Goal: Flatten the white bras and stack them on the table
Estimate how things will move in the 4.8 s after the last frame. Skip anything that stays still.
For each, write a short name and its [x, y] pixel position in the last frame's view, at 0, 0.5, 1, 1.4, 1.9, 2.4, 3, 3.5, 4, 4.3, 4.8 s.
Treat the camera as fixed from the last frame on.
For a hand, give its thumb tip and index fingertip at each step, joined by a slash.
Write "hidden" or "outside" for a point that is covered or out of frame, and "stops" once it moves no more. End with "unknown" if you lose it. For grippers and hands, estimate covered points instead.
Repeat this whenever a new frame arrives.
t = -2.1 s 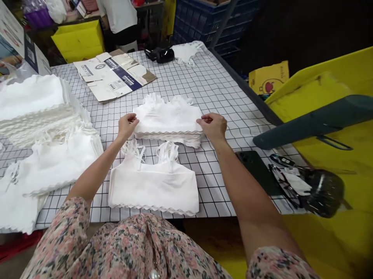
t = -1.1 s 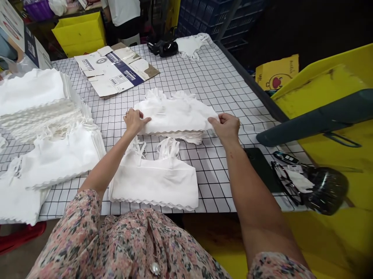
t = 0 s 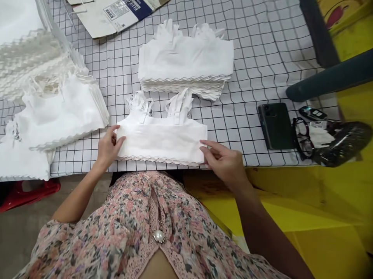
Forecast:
white bra: [186, 59] [186, 59] [182, 60] [187, 59] [186, 86] [161, 139] [163, 138] [159, 143] stops
white bra: hidden hidden hidden hidden [185, 57] [185, 57] [185, 57] [179, 61] [183, 62] [191, 54] [164, 119]
left hand: [126, 136]/[121, 126] [138, 129]/[135, 112] [142, 63]/[141, 56] [151, 67]/[145, 66] [124, 73]/[118, 67] [126, 134]/[122, 131] [149, 150]/[146, 125] [139, 62]/[136, 56] [149, 68]/[141, 67] [147, 51]/[142, 52] [124, 115]/[119, 112]
right hand: [201, 146]/[198, 141] [204, 124]/[198, 115] [223, 60]/[229, 58] [228, 59]/[237, 57] [238, 80]/[240, 77] [198, 147]/[196, 144] [182, 151]/[194, 128] [215, 60]/[222, 58] [226, 61]/[230, 62] [235, 40]/[244, 33] [202, 118]/[202, 116]

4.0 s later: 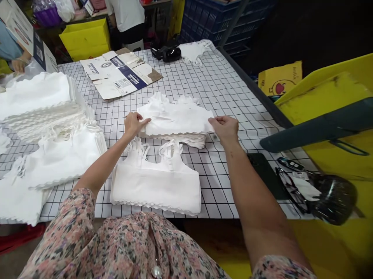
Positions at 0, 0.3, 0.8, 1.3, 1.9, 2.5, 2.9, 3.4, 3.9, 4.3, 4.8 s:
white bra: [175, 119] [179, 117] [159, 167] [159, 185] [156, 184] [156, 184] [156, 184] [156, 184] [156, 184] hidden hidden
white bra: hidden hidden [175, 119] [175, 119] [175, 119] [173, 118] [178, 119] [178, 117] [182, 127] [162, 178] [160, 185]
left hand: [149, 121]/[142, 120] [146, 111]/[143, 112] [125, 158]/[121, 154] [128, 177]/[124, 167] [135, 150]/[134, 139] [144, 119]/[141, 116] [149, 119]/[142, 119] [150, 120]/[145, 119] [136, 116]/[132, 110] [126, 174]/[122, 165] [145, 190]/[142, 166]
right hand: [209, 120]/[212, 122] [211, 111]/[216, 107] [193, 169]/[194, 165] [195, 193]/[196, 183] [210, 161]/[207, 152] [204, 120]/[206, 122] [215, 117]/[218, 118] [209, 115]/[214, 115] [213, 133]/[227, 134] [198, 190]/[205, 190] [176, 199]/[181, 175]

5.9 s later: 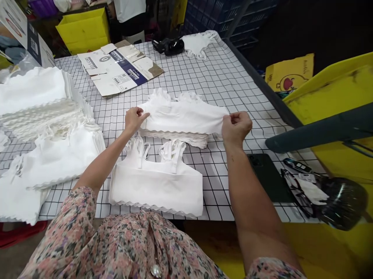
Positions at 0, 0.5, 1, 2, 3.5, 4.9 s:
white bra: [182, 118] [187, 115] [181, 121] [162, 185] [157, 185] hidden
white bra: hidden hidden hidden [178, 119] [176, 118] [161, 182]
left hand: [147, 116]/[143, 114] [143, 106]/[139, 103] [157, 118]/[153, 118] [124, 180]/[121, 163] [150, 120]/[146, 120] [148, 195]/[143, 169]
right hand: [222, 118]/[227, 119] [217, 109]/[223, 107] [216, 116]/[221, 120] [203, 195]/[204, 183] [212, 124]/[218, 124] [171, 200]/[178, 177]

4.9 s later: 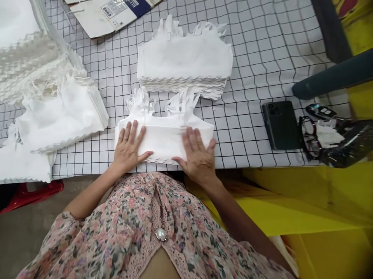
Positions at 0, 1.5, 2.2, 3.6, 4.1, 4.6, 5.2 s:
white bra: [185, 57] [198, 48] [166, 139] [160, 143] stops
white bra: hidden hidden [183, 59] [178, 63] [178, 64] [178, 60] [200, 17]
left hand: [151, 154]/[145, 128] [146, 38]/[146, 26] [125, 139]/[122, 129] [141, 63]/[138, 61] [139, 63]/[135, 59] [146, 43]/[142, 38] outside
right hand: [174, 155]/[182, 132] [246, 33]/[259, 14] [203, 144]/[205, 139] [210, 62]/[221, 58] [213, 60]/[221, 56] [197, 55]/[205, 47] [250, 5]/[243, 7]

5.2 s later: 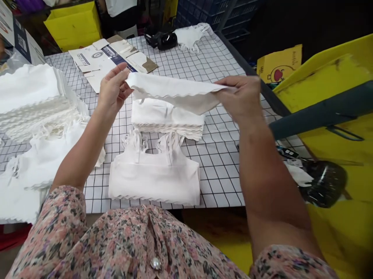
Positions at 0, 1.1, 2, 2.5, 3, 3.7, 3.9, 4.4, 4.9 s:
white bra: [178, 91] [159, 177] [156, 179] [156, 179] [156, 179] hidden hidden hidden hidden
white bra: [168, 114] [168, 114] [167, 111] [174, 109] [174, 139] [157, 176] stops
left hand: [128, 66]/[125, 65] [149, 189]/[148, 167] [136, 110]/[135, 108] [142, 109]/[139, 110] [118, 124]/[114, 119] [151, 181]/[150, 162] [149, 180]/[141, 156] [133, 118]/[133, 114] [136, 111]/[134, 108]
right hand: [210, 87]/[206, 87] [165, 200]/[165, 173] [196, 107]/[200, 107] [209, 103]/[211, 100] [218, 126]/[219, 124] [162, 185]/[162, 162] [168, 185]/[175, 162] [198, 110]/[198, 112] [194, 109]/[193, 109]

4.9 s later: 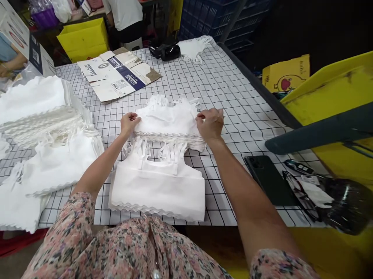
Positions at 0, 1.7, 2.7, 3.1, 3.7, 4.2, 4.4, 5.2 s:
white bra: [167, 121] [171, 147] [161, 190] [161, 191] [157, 190] [145, 188] [139, 187] [155, 185]
left hand: [140, 119]/[137, 117] [123, 119]/[120, 120] [154, 192]/[145, 167] [142, 184]/[130, 163] [147, 185]/[146, 170] [150, 188]/[149, 172] [152, 188]/[150, 173] [147, 184]/[146, 169]
right hand: [198, 119]/[197, 119] [205, 128]/[204, 123] [159, 198]/[163, 175] [182, 194]/[195, 174] [127, 149]/[134, 151] [132, 150]/[140, 151] [129, 142]/[141, 145] [176, 122]/[183, 124]

